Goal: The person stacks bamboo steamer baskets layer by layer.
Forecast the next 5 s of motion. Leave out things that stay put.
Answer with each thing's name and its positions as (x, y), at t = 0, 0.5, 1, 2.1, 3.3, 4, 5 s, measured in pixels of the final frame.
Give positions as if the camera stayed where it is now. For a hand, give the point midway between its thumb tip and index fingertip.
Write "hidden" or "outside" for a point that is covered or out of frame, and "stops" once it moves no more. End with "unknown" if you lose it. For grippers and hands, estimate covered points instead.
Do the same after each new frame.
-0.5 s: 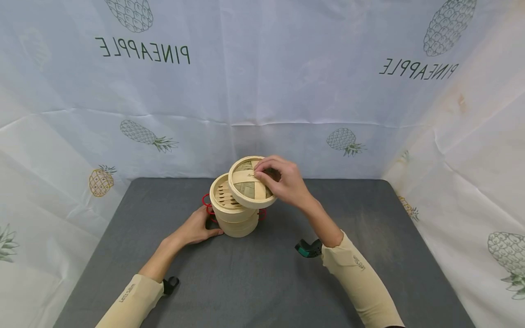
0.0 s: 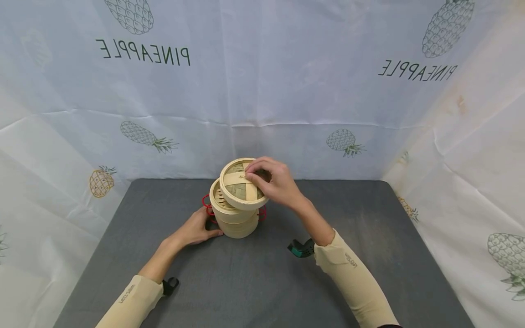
round woven bamboo steamer lid: (244, 182) (238, 184) (233, 186) stops
right hand: (245, 177) (238, 178) (232, 182) stops

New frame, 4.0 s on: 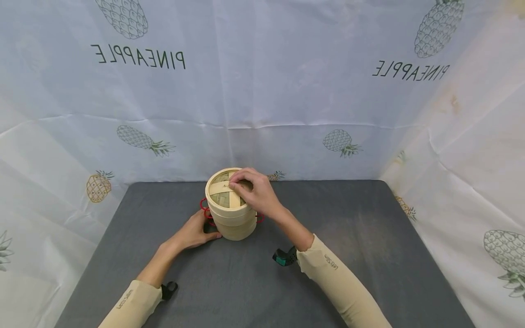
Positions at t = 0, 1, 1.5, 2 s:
right hand: (228, 186) (229, 184) (241, 184) (264, 191)

